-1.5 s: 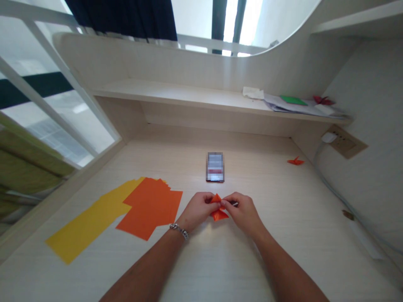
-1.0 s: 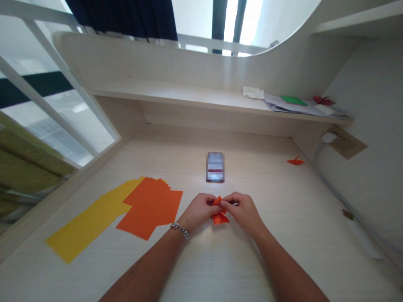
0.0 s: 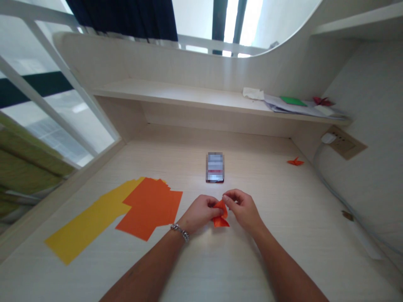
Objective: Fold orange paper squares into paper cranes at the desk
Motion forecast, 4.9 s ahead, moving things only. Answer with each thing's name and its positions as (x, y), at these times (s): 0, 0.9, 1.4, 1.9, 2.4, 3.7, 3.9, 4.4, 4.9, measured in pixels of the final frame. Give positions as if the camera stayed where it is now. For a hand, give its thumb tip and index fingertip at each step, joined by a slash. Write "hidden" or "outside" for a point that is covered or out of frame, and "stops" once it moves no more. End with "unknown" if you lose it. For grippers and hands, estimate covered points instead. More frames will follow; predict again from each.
partly folded orange paper: (220, 214) (223, 201) (227, 200) (228, 202) (224, 206) stops
left hand: (222, 213)/(223, 216) (218, 193)/(222, 192) (219, 196)/(223, 191) (220, 197)/(224, 192) (220, 205)/(224, 195) (222, 201)/(226, 195) stops

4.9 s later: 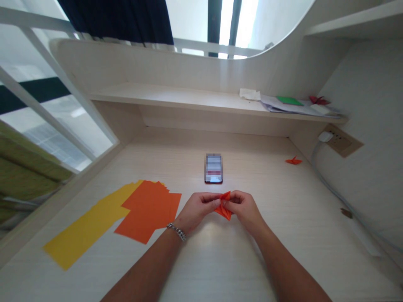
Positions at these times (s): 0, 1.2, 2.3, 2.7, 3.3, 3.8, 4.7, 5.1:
partly folded orange paper: (224, 206) (218, 206) (221, 217) (221, 222) (221, 223) (221, 223) (223, 201) (220, 204)
left hand: (223, 203)/(226, 196) (221, 201)/(222, 197) (224, 207)/(227, 210) (223, 208)/(225, 213) (224, 211)/(224, 216) (224, 211)/(223, 216) (221, 199)/(223, 192) (220, 199)/(223, 194)

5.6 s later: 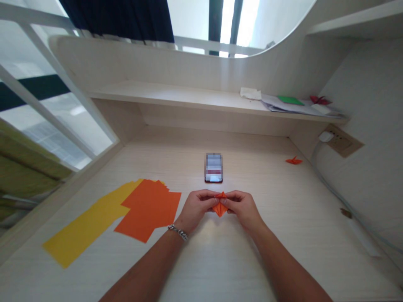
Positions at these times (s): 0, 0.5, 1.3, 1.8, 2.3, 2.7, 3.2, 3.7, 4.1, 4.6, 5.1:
partly folded orange paper: (220, 205) (220, 203) (220, 204) (220, 201) (221, 199) (222, 199) (224, 205) (225, 200) (223, 198) (226, 201) (222, 193)
left hand: (220, 200)/(222, 195) (219, 198)/(220, 195) (218, 201)/(221, 197) (222, 201)/(221, 189) (225, 205)/(226, 197) (227, 209)/(225, 198) (226, 214)/(224, 208) (226, 206)/(225, 211) (225, 204)/(223, 210) (224, 203)/(222, 213) (219, 196)/(218, 192)
right hand: (222, 201)/(222, 198) (224, 199)/(222, 195) (225, 198)/(223, 198) (224, 199)/(228, 197) (224, 197)/(230, 197) (223, 199)/(232, 197) (223, 199)/(229, 195) (226, 195)/(229, 190) (225, 202)/(227, 191) (227, 194)/(228, 198) (229, 197)/(227, 194)

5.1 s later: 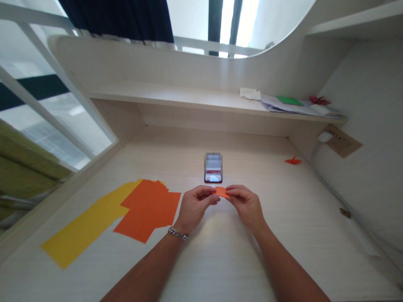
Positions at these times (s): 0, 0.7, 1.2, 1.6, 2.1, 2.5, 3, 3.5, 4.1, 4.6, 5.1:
partly folded orange paper: (222, 193) (220, 195) (220, 197) (220, 194) (219, 198) (220, 204) (218, 208) (217, 204) (217, 201) (216, 199) (219, 204)
left hand: (219, 196)/(217, 192) (219, 198)/(218, 192) (219, 198)/(218, 193) (220, 198)/(219, 191) (215, 202)/(220, 192) (217, 204)/(223, 198) (221, 206)/(224, 202) (217, 202)/(221, 199) (219, 199)/(222, 196) (215, 200)/(218, 195) (217, 203)/(222, 195)
right hand: (228, 197)/(226, 194) (223, 201)/(223, 195) (225, 197)/(220, 197) (227, 195)/(221, 196) (229, 195)/(224, 191) (226, 199)/(224, 193) (226, 200)/(223, 200) (224, 197)/(222, 200) (225, 198)/(223, 201) (216, 206)/(218, 195) (225, 202)/(219, 198)

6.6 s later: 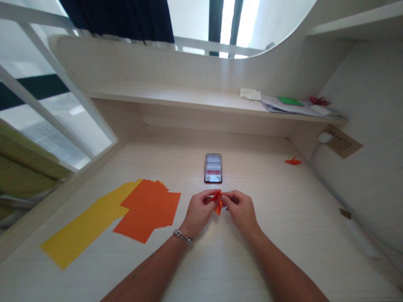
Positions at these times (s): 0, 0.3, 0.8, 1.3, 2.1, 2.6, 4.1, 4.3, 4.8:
left hand: (221, 200)/(222, 191) (224, 200)/(222, 191) (224, 203)/(222, 192) (225, 204)/(222, 192) (226, 209)/(224, 192) (223, 200)/(222, 194) (218, 194)/(221, 193) (220, 197)/(223, 194) (222, 199)/(224, 196)

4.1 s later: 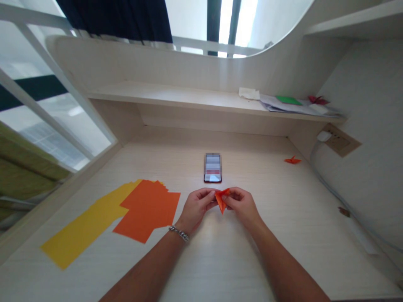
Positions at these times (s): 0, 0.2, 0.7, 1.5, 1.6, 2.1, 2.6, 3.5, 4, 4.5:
left hand: (217, 193)/(220, 192) (220, 196)/(223, 194) (221, 198)/(224, 196) (220, 197)/(222, 196) (220, 196)/(221, 196) (221, 197)/(222, 196) (220, 198)/(222, 199) (221, 198)/(221, 198) (222, 198)/(222, 192) (223, 201)/(223, 193)

